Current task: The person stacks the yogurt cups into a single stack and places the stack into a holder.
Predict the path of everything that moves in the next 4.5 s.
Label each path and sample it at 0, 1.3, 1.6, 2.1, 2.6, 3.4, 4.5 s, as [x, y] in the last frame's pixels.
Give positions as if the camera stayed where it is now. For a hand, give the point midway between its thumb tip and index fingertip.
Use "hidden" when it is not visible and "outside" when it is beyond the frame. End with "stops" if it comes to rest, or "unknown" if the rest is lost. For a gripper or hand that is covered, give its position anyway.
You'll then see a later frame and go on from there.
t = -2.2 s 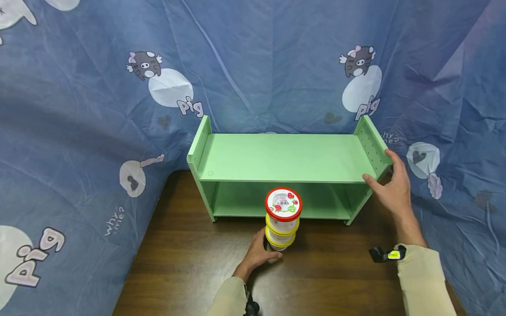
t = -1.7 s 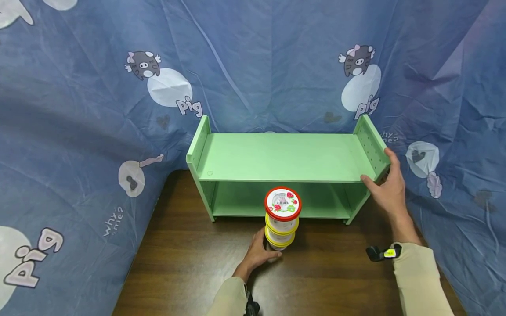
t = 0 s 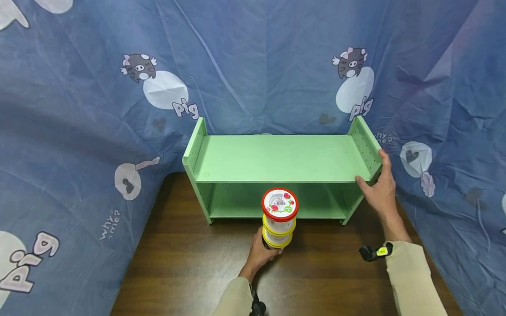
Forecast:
stack of three yogurt cups: [279, 221] [279, 221] [279, 221] [279, 221] [280, 221] [280, 218] [279, 211]

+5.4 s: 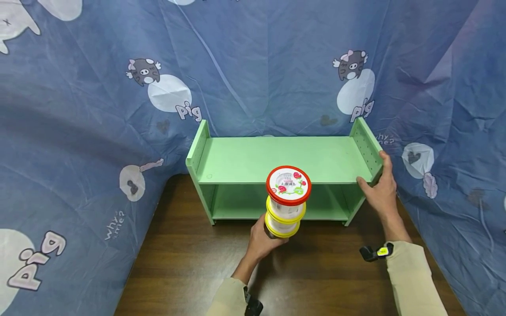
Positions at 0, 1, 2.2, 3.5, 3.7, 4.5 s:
stack of three yogurt cups: [285, 205] [288, 193] [289, 173] [289, 153] [290, 150] [289, 140]
left hand: [277, 221] [279, 214] [282, 200] [281, 186] [281, 184] [281, 175]

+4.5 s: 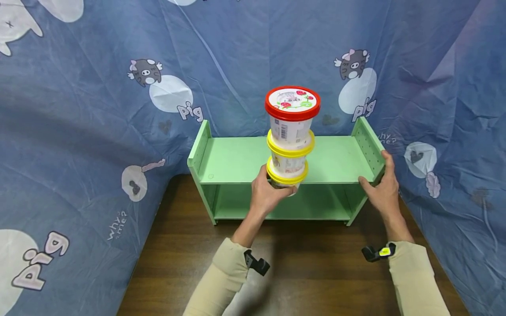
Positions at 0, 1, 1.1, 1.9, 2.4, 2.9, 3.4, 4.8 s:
stack of three yogurt cups: [290, 140] [287, 129] [287, 129] [287, 125] [288, 123] [287, 121] stops
left hand: [282, 175] [280, 164] [280, 164] [281, 160] [280, 157] [281, 155] [280, 153] [279, 149]

